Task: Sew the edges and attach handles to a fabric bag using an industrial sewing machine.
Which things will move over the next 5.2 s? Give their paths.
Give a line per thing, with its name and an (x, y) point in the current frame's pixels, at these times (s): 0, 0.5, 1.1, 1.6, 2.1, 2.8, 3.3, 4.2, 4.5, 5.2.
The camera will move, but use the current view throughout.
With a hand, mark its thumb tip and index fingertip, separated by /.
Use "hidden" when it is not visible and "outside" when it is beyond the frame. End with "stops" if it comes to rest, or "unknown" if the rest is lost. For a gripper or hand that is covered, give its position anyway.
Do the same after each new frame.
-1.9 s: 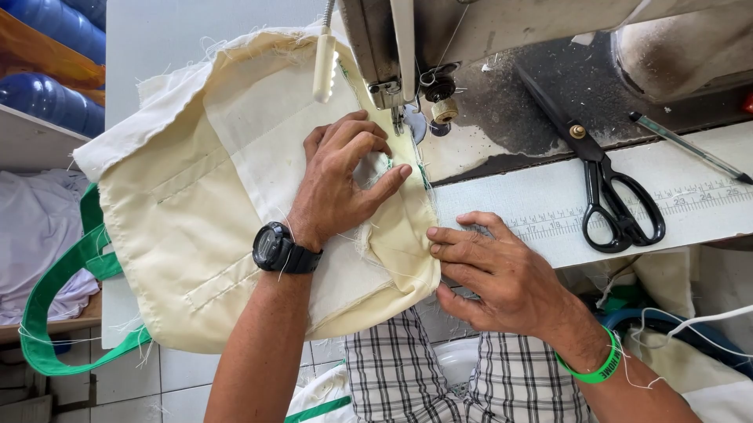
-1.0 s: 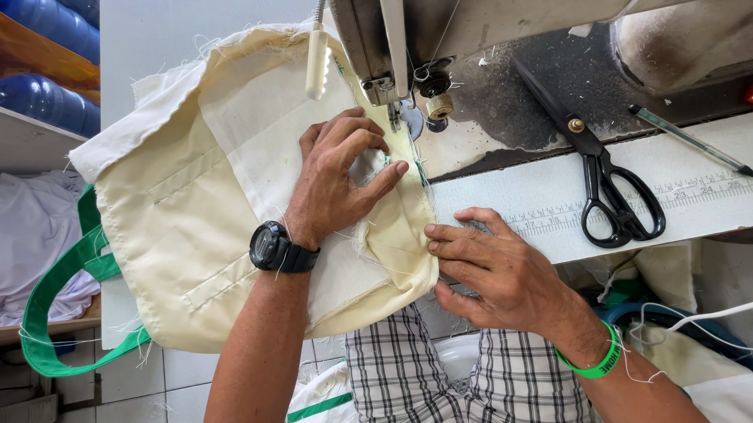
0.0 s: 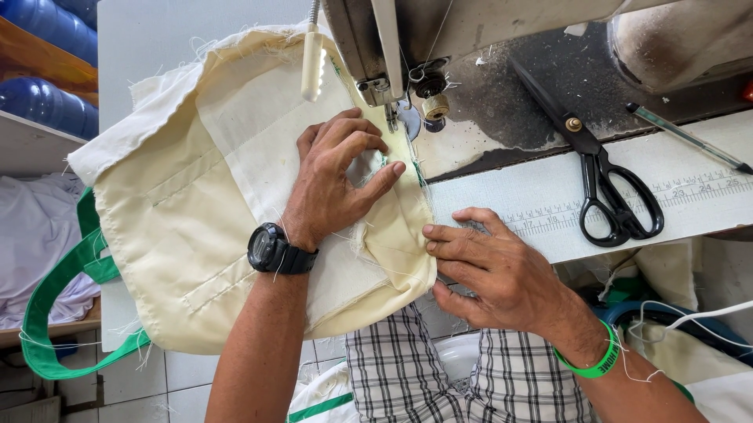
left hand: (400, 169)/(383, 156) (371, 165)/(373, 124) (417, 243)/(418, 223) (422, 296)/(420, 255) (420, 270)/(423, 252) (402, 252)/(408, 262) (415, 265)/(417, 259) (439, 279)/(429, 245) (348, 86)/(340, 90) (352, 101)/(351, 97)
right hand: (426, 281)/(434, 266) (426, 282)/(434, 269) (429, 279)/(435, 264) (425, 278)/(432, 265) (424, 278)/(424, 264) (436, 280)/(426, 261) (437, 279)/(431, 261) (435, 288)/(439, 267) (432, 287)/(435, 271) (428, 298)/(446, 277)

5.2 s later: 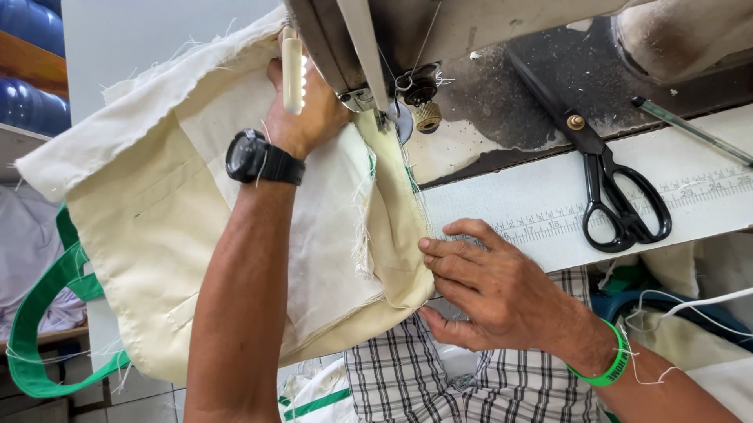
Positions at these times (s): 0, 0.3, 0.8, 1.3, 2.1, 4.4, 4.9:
cream fabric bag with green handles: (235, 206) (240, 202) (225, 200) (224, 186) (220, 160) (228, 128) (232, 129)
left hand: (334, 95)/(334, 91) (331, 106)/(333, 83) (345, 87)/(345, 60) (355, 86)/(339, 39) (354, 47)/(368, 15) outside outside
right hand: (414, 305)/(432, 283) (412, 299)/(432, 276) (407, 300)/(427, 274) (409, 299)/(429, 270) (398, 264)/(415, 238) (383, 193)/(394, 174) (389, 191)/(398, 170)

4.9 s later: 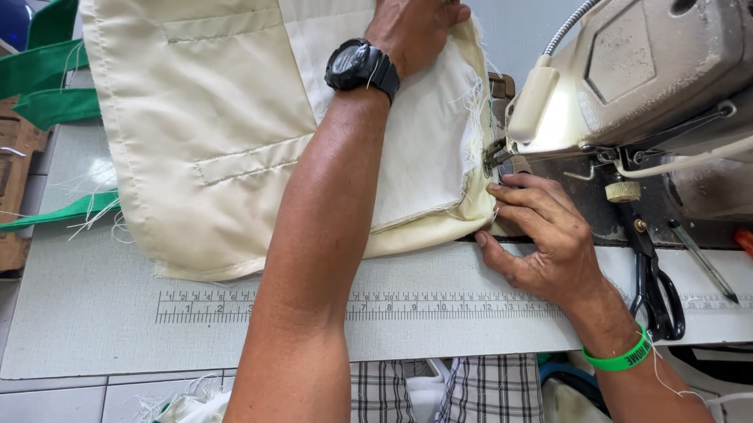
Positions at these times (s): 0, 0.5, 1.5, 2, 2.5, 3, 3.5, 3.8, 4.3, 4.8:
cream fabric bag with green handles: (300, 103) (303, 115) (298, 112) (299, 110) (307, 100) (358, 92) (364, 95) (383, 92) (400, 92) (406, 97)
left hand: (463, 8)/(451, 17) (494, 50)/(500, 34) (453, 126)/(478, 131) (457, 127)/(471, 142) (459, 127)/(474, 136) (474, 207)/(469, 197) (459, 164)/(449, 181) (469, 162)/(458, 182) (481, 173)/(481, 179) (489, 192)/(482, 195)
right hand: (478, 230)/(493, 214) (483, 235)/(495, 216) (480, 234)/(495, 212) (482, 231)/(495, 211) (478, 230)/(491, 208) (487, 224)/(490, 207) (479, 228)/(479, 192) (485, 228)/(487, 193) (487, 228)/(488, 193) (494, 222)/(491, 202)

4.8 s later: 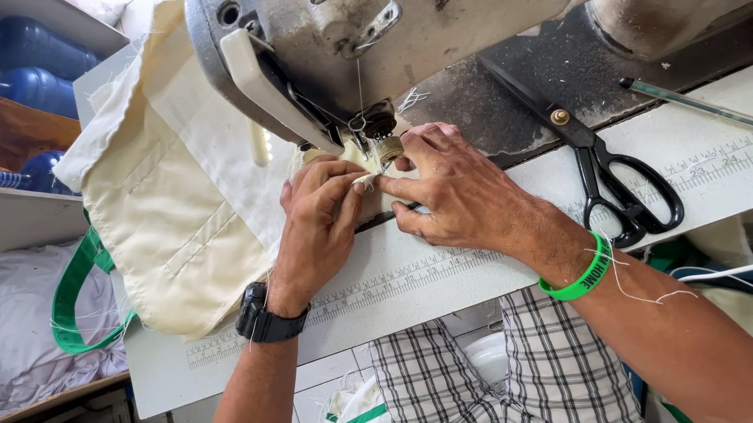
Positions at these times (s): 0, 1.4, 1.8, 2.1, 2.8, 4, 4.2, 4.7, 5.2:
cream fabric bag with green handles: (215, 165) (206, 167) (200, 169) (196, 170) (200, 171) (204, 165) (203, 163) (199, 159) (197, 158)
left hand: (361, 185)/(372, 184) (368, 193)/(372, 179) (371, 201)/(377, 179) (371, 202)/(379, 179) (381, 205)/(379, 195) (378, 200)/(379, 191) (378, 197)/(378, 188) (377, 189)/(375, 179) (372, 184)/(372, 169)
right hand: (393, 204)/(384, 186) (395, 202)/(379, 175) (396, 201)/(382, 176) (395, 200)/(384, 179) (398, 199)/(387, 178) (394, 191)/(391, 177) (394, 190)/(388, 173) (394, 187)/(382, 158) (396, 187)/(381, 154)

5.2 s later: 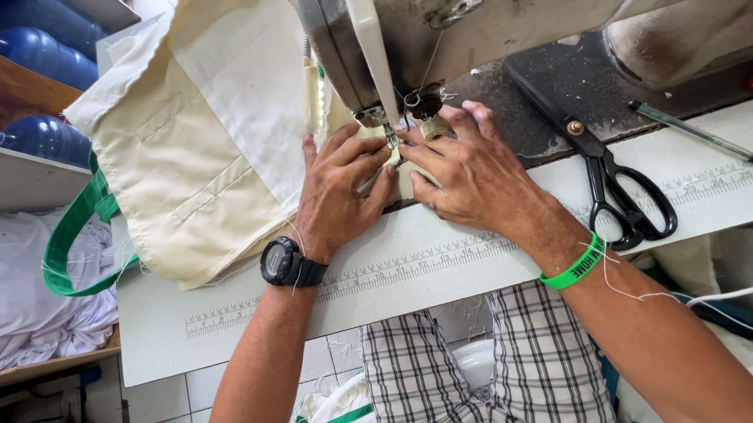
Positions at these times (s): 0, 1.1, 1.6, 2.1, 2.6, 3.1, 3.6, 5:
cream fabric bag with green handles: (231, 122) (217, 124) (216, 125) (210, 126) (209, 125) (204, 127) (208, 130) (208, 138)
black tailor's scissors: (591, 147) (591, 147) (591, 147) (591, 147) (587, 150) (586, 139) (543, 131) (529, 125)
left hand: (391, 169)/(392, 156) (380, 170)/(387, 158) (380, 170)/(386, 158) (386, 173)/(384, 154) (386, 179)/(379, 161) (370, 161)/(367, 162) (384, 172)/(377, 162) (384, 172)/(381, 162)

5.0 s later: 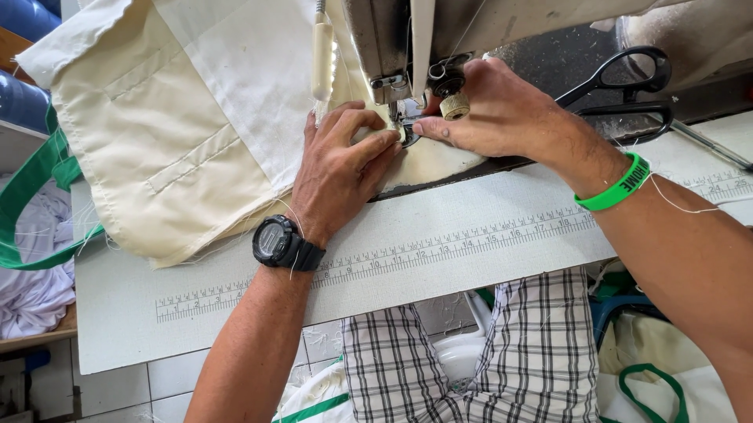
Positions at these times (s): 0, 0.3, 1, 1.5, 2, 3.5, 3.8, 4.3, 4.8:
cream fabric bag with green handles: (212, 94) (212, 88) (213, 90) (211, 93) (213, 103) (244, 268) (262, 292) (280, 296) (286, 314)
black tailor's scissors: (551, 112) (551, 113) (551, 115) (549, 120) (570, 125) (584, 127) stops
left hand: (399, 149)/(395, 139) (398, 149)/(395, 139) (400, 149)/(398, 140) (395, 150)/(396, 144) (292, 152)/(266, 116) (289, 229)/(283, 234) (323, 233)/(315, 235) (333, 148)/(347, 119) (401, 192)/(395, 162)
right hand: (416, 123)/(437, 128) (418, 127)/(434, 128) (418, 126)/(431, 129) (419, 127)/(440, 125) (509, 93)/(468, 72) (361, 307)/(375, 286) (399, 295)/(408, 275) (423, 274)/(410, 271) (428, 282)/(415, 283)

